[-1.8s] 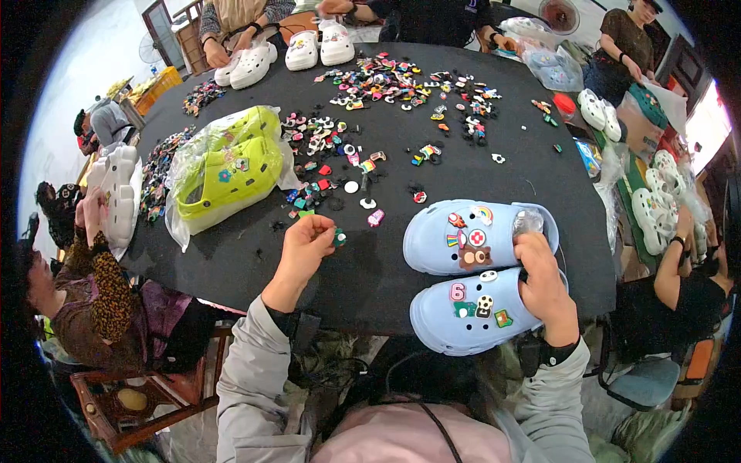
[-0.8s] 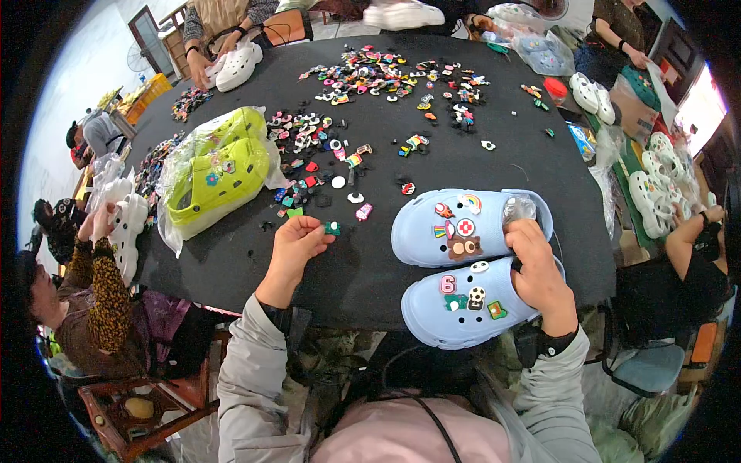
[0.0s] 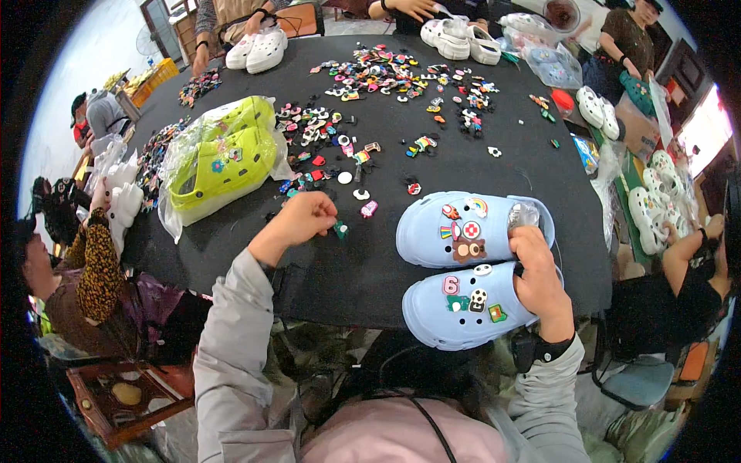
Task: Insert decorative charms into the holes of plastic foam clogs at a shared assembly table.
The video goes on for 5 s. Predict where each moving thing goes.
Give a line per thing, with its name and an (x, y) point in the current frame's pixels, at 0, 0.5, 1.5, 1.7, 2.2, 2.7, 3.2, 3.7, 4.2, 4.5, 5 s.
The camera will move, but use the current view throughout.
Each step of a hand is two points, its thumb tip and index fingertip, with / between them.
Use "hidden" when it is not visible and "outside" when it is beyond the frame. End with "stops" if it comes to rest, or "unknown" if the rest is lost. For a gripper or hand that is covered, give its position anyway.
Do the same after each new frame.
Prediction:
teal shirt-shaped charm: hidden hidden (303, 192) (303, 192) (303, 192) (303, 192) (306, 193) (365, 244) (455, 318) stops
left hand: (335, 219)/(333, 213) (285, 202)/(286, 197) (292, 196)/(287, 188) (290, 192)/(285, 183) (289, 193)/(292, 183) (286, 189)/(280, 180) (305, 196)/(299, 191) (406, 302)/(412, 292) (442, 332)/(448, 324) (437, 330)/(449, 325) (446, 320)/(449, 315)

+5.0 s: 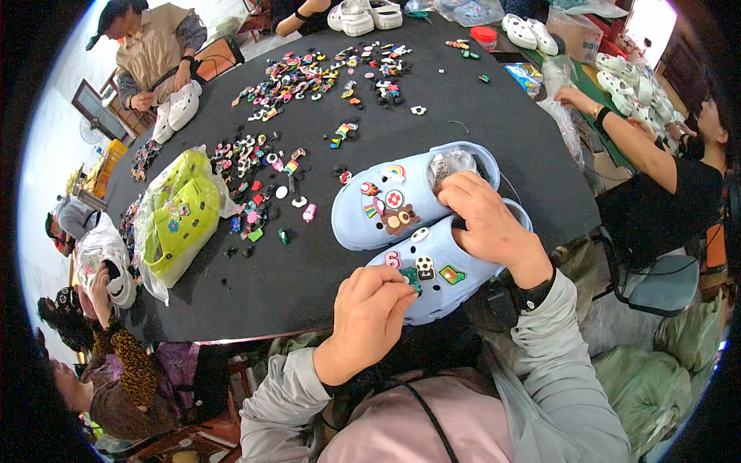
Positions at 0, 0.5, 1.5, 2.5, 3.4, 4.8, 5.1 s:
small green and white charm: (284, 236) (284, 236) (284, 236) (284, 236) (304, 232) (378, 231) (381, 228)
left hand: (408, 296)/(406, 291) (411, 316)/(415, 303) (413, 296)/(410, 241) (290, 245)/(280, 221) (295, 230)/(301, 227) (377, 240)/(378, 223) (374, 233)/(362, 225)

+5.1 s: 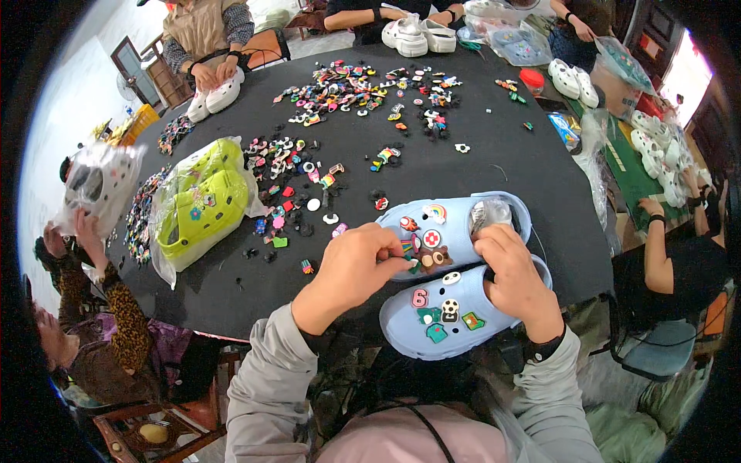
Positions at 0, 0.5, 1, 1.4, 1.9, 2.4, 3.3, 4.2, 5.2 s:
pair of light blue clogs: (456, 273) (462, 267) (462, 267) (466, 268) (464, 260) (461, 254) (645, 210) (610, 197) (605, 199)
left hand: (402, 266)/(392, 256) (404, 254)/(394, 201) (404, 258)/(404, 247) (399, 266)/(404, 255) (394, 279)/(409, 261) (396, 272)/(405, 260) (374, 323)/(374, 300) (392, 320)/(384, 302) (173, 258)/(176, 258)
right hand: (482, 275)/(478, 252) (478, 272)/(473, 249) (474, 268)/(471, 239) (474, 272)/(470, 242) (474, 273)/(470, 242) (473, 269)/(466, 235) (647, 214)/(654, 211) (610, 215)/(614, 205) (503, 278)/(511, 263)

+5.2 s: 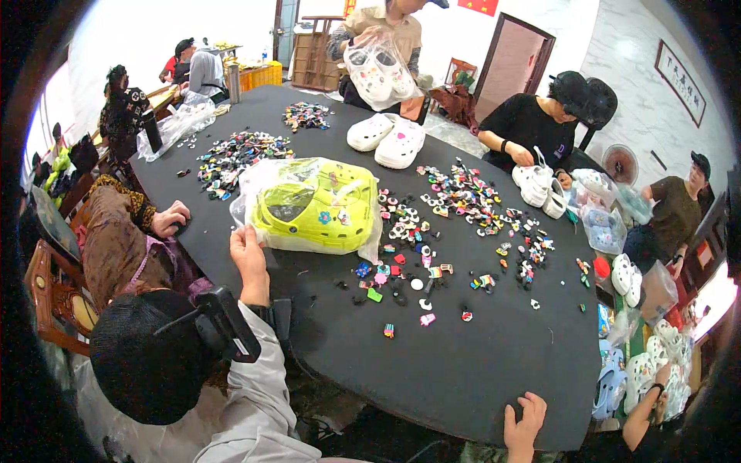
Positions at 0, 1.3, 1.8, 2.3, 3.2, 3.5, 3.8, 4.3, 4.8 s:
pair of lime green clogs: (313, 207) (344, 251) (347, 258) (363, 246) (487, 377) (528, 376) (534, 375) (528, 375) (527, 377)
clear plastic bag: (307, 207) (350, 270) (356, 270) (368, 269) (321, 300) (331, 275) (345, 288) (348, 291) (377, 318)
left hand: (251, 224)/(253, 227) (313, 290)/(313, 281) (384, 342)/(392, 331) (262, 287)/(254, 271) (253, 233)/(254, 217) (240, 216)/(249, 214) (253, 234)/(258, 231) (261, 239)/(268, 235) (298, 307)/(309, 303)
right hand: (509, 411)/(521, 403) (395, 416)/(393, 398) (357, 279)/(351, 250) (390, 289)/(394, 278) (508, 413)/(521, 402) (546, 397)/(561, 376) (523, 412)/(548, 381) (510, 411)/(531, 386) (539, 413)/(557, 394)

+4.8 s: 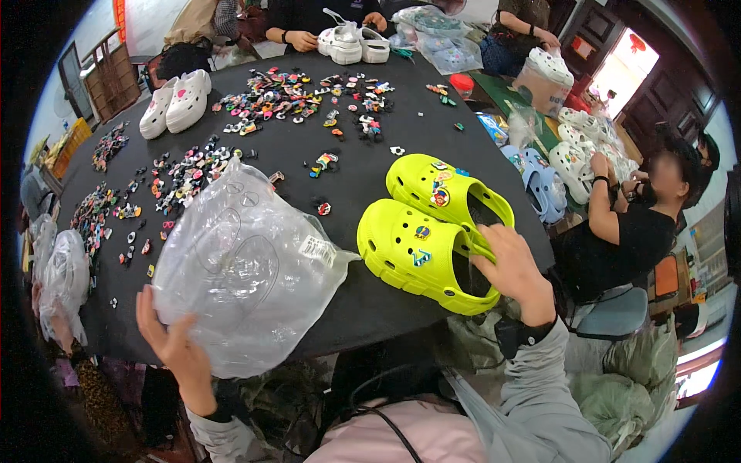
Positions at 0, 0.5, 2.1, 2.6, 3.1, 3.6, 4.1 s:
clear plastic bag: (247, 274) (274, 267) (302, 301) (291, 366) (282, 345) (284, 324) (314, 354)
left hand: (178, 326)/(180, 315) (292, 354)/(266, 320) (250, 390)/(233, 386) (294, 380)/(251, 352) (259, 326)/(254, 312) (289, 346)/(255, 307) (325, 369)/(293, 333)
right hand: (478, 258)/(483, 228) (477, 250)/(483, 238) (363, 355)/(353, 297) (334, 390)/(317, 373) (325, 360)/(306, 328) (321, 353)/(298, 315) (322, 379)/(317, 366)

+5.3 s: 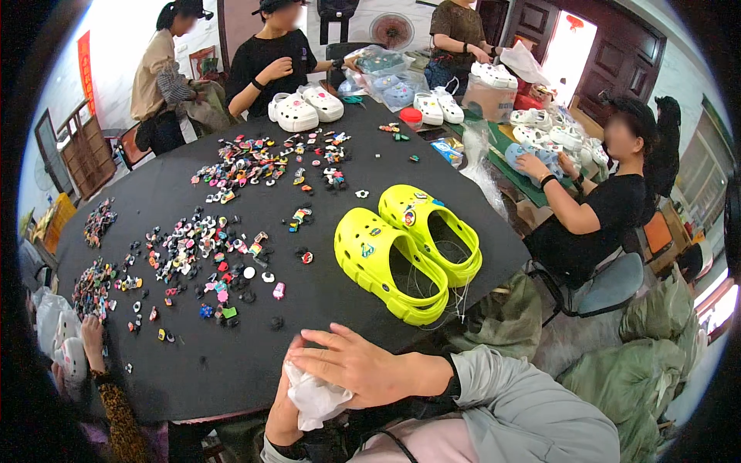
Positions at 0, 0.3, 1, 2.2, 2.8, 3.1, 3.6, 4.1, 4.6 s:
pair of lime green clogs: (408, 251) (408, 251) (408, 251) (408, 251) (408, 251) (407, 248) (406, 255) (381, 281) (384, 284)
clear plastic bag: (314, 394) (328, 379) (443, 219) (447, 226) (447, 221) (450, 213) (441, 218) (399, 235) (402, 237)
left hand: (341, 387)/(304, 341) (284, 387)/(305, 325) (327, 366)/(320, 341) (317, 365)/(318, 349) (323, 358)/(324, 342) (328, 355)/(328, 340) (328, 353)/(327, 340) (237, 334)/(229, 318) (262, 316)/(263, 311)
right hand: (332, 398)/(295, 364) (354, 372)/(332, 361) (445, 219)/(444, 211) (434, 214)/(433, 200) (444, 263)/(453, 230) (428, 248)/(440, 217) (440, 251)/(433, 237) (416, 273)/(404, 255) (422, 277)/(409, 259)

